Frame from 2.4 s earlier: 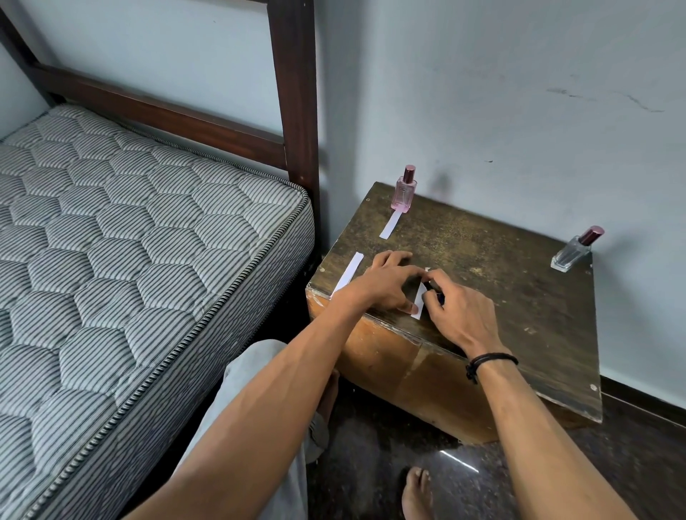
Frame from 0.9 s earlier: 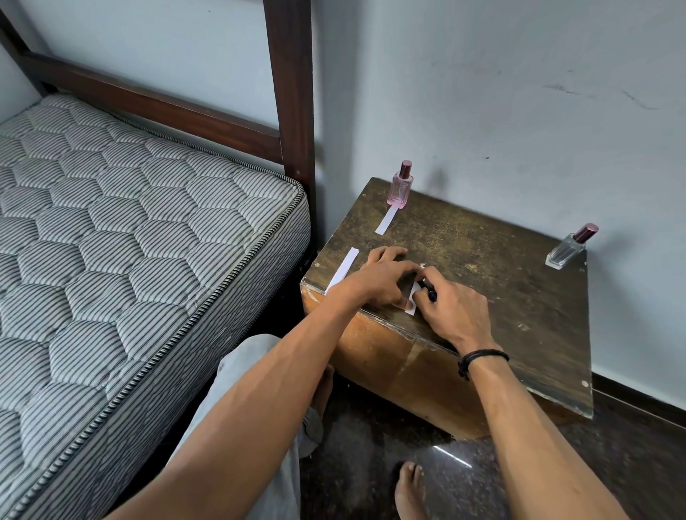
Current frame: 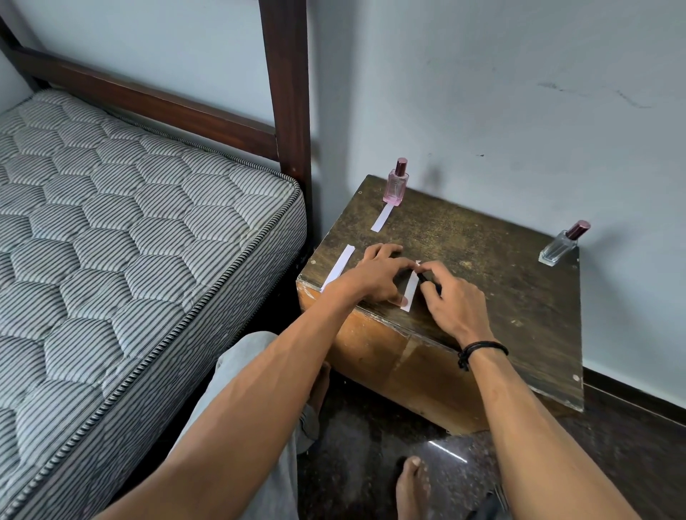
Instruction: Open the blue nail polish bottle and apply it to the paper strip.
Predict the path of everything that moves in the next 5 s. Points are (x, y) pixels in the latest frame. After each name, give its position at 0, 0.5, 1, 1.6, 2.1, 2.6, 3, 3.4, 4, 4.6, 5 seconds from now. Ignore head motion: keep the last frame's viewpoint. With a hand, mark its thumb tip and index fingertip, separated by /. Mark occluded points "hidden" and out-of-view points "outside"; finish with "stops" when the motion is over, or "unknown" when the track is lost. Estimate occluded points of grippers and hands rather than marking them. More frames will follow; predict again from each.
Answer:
small blue bottle with black top: (428, 281) (432, 281) (438, 273) (432, 279) (428, 284) (428, 284) (430, 281) (426, 282) (427, 283) (441, 275) (438, 270)
left hand: (404, 302)/(414, 264) (408, 300)/(418, 262) (407, 300)/(416, 260) (408, 301)/(417, 261) (409, 301)/(415, 260) (408, 302)/(414, 260) (403, 300)/(413, 259) (403, 302)/(411, 260) (404, 302)/(411, 260) (401, 302)/(410, 261) (394, 277)/(402, 252)
right hand: (426, 279)/(420, 268) (426, 280)/(422, 268) (437, 273)/(427, 265) (423, 278)/(419, 266) (419, 280)/(422, 268) (418, 282)/(421, 269) (420, 277)/(420, 265) (418, 279)/(418, 269) (417, 280)/(420, 270) (435, 259)/(436, 242) (439, 257)/(445, 240)

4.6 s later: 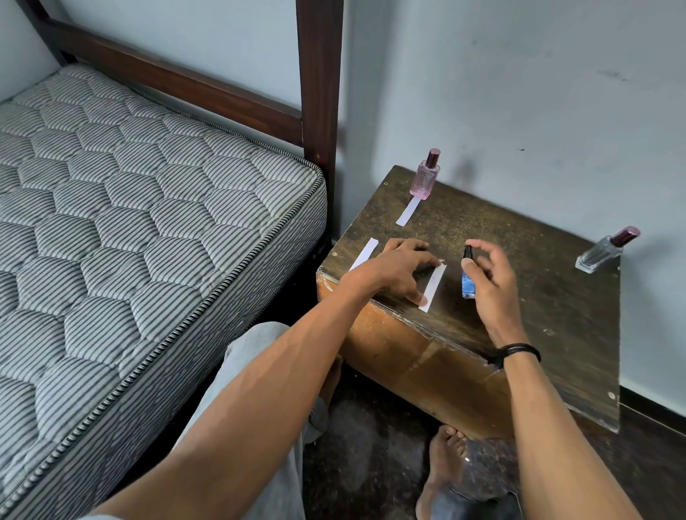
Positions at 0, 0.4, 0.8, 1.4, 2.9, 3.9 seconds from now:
small clear bottle cap: hidden (415, 261) (415, 258) (434, 245) hidden hidden
left hand: (423, 303)/(435, 260) (417, 277)/(426, 250) (414, 257)/(422, 255) (437, 247)/(440, 240) (464, 258)/(477, 250) (460, 260)/(478, 250)
right hand: (463, 260)/(465, 242) (466, 258)/(474, 241) (458, 263)/(473, 235) (454, 279)/(466, 249) (445, 279)/(456, 273) (447, 278)/(458, 270)

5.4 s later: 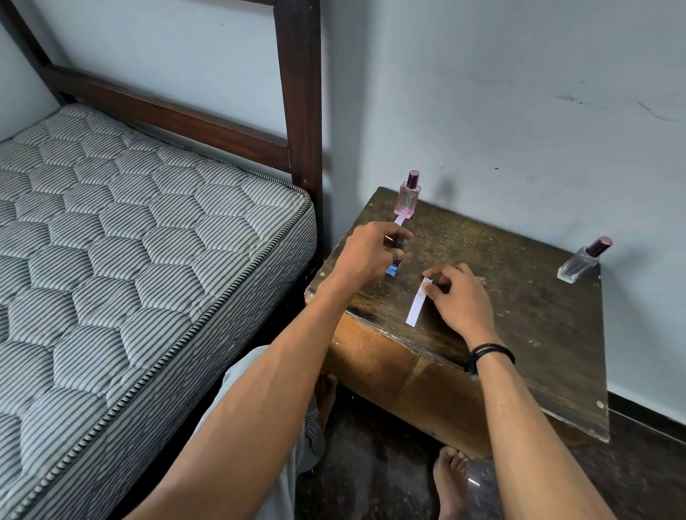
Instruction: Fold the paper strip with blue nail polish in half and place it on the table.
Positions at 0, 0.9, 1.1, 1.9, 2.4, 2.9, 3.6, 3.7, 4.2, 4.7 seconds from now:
white paper strip: (419, 301) (438, 301) (437, 274) (459, 253) (461, 257) (452, 260) (454, 257) (451, 261) (450, 256) (445, 260)
left hand: (399, 254)/(408, 237) (395, 222)/(401, 206) (429, 237)/(433, 230) (447, 268)/(444, 268) (448, 272)/(450, 271) (441, 266)/(441, 264) (440, 271)/(440, 269) (439, 269)/(438, 269) stops
right hand: (426, 281)/(423, 274) (444, 268)/(439, 269) (464, 250)/(459, 250) (483, 227)/(481, 222) (483, 231)/(481, 230) (470, 242)/(468, 240) (478, 234)/(474, 234) (472, 238)/(468, 241) (475, 232)/(471, 233) (461, 253)/(458, 257)

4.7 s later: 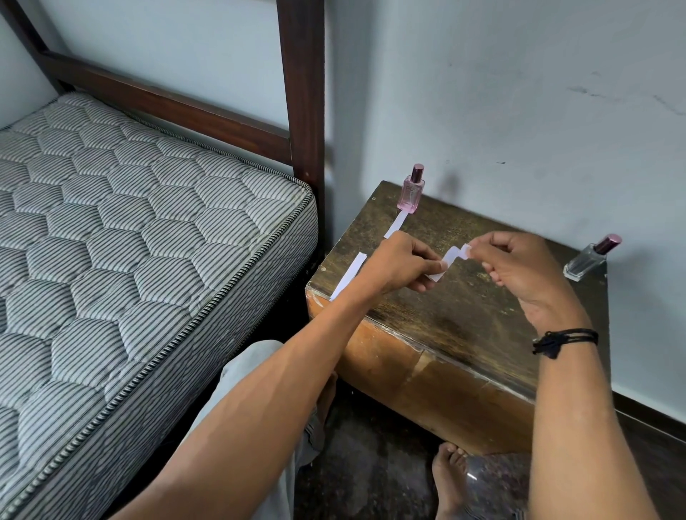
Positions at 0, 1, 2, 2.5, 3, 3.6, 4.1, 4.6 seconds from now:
white paper strip: (450, 256) (466, 269) (468, 290) (478, 267) (496, 262) (486, 262) (492, 250) (479, 254)
left hand: (442, 267)/(439, 269) (443, 281)/(444, 279) (451, 313)/(462, 300) (467, 287)/(457, 276) (482, 283)/(476, 274) (471, 279)/(470, 286) (480, 263)/(479, 267) (475, 266)/(462, 268)
right hand: (466, 250)/(463, 253) (479, 245)/(474, 247) (483, 266)/(480, 271) (496, 247)/(491, 249) (515, 241)/(510, 242) (499, 242)/(495, 242) (503, 234)/(499, 236) (487, 240)/(487, 238)

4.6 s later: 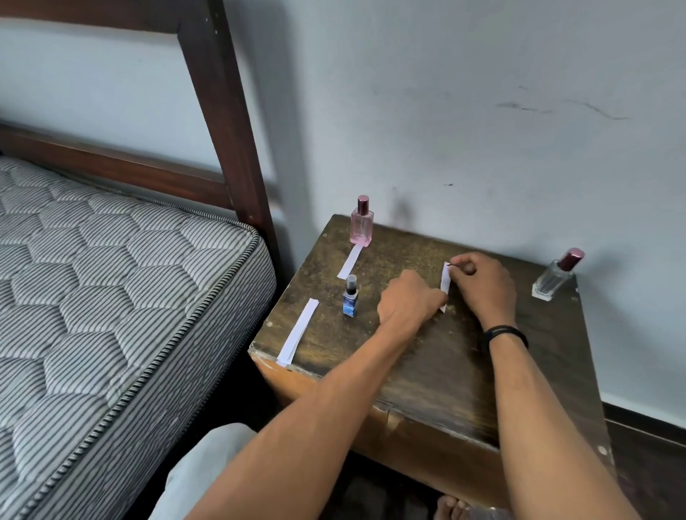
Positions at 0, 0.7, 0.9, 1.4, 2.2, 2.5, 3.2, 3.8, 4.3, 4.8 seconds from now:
small blue bottle with black top: (349, 300) (349, 300) (349, 300) (349, 300) (351, 297) (353, 298) (388, 288) (392, 296) (424, 283) (451, 260)
small clear bottle cap: (352, 281) (352, 281) (352, 281) (352, 281) (354, 282) (356, 281) (391, 273) (395, 282) (426, 268) (454, 244)
left hand: (440, 300)/(428, 303) (443, 304)/(433, 304) (444, 303)/(436, 305) (443, 316)/(435, 325) (358, 309)/(338, 271) (362, 307)/(354, 290) (394, 298)/(391, 277) (396, 305)/(394, 283) (426, 294)/(426, 272) (445, 270)/(448, 255)
right hand: (451, 269)/(451, 266) (457, 268)/(455, 269) (459, 265)/(456, 268) (464, 275)/(461, 276) (462, 321)/(455, 324) (461, 322)/(455, 324) (462, 320)/(456, 321) (460, 321)/(454, 320) (433, 304)/(431, 289) (452, 279)/(455, 268)

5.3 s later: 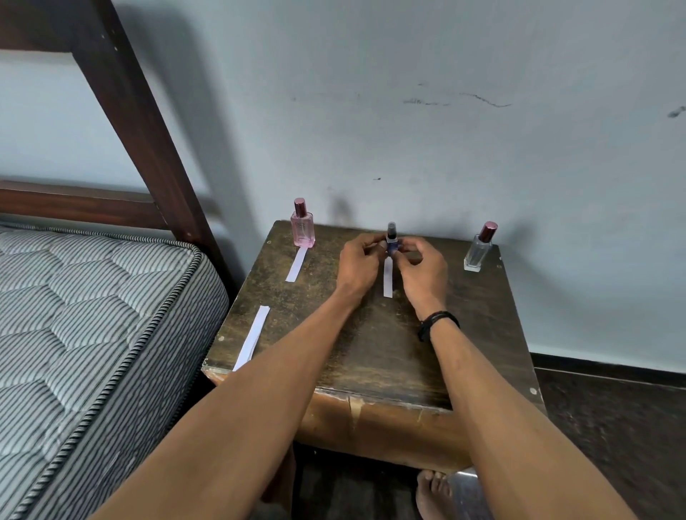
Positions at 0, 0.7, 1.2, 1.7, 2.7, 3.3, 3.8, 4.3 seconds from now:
left hand: (382, 246)/(387, 238) (380, 247)/(386, 235) (381, 251)/(389, 236) (378, 252)/(385, 236) (341, 305)/(348, 283) (241, 353)/(240, 337) (247, 374)/(255, 333) (246, 369)/(253, 333)
right hand: (394, 251)/(396, 243) (393, 245)/(396, 236) (395, 245)/(397, 236) (394, 245)/(396, 238) (415, 292)/(405, 277) (400, 309)/(393, 296) (396, 313)/(387, 303) (394, 313)/(385, 304)

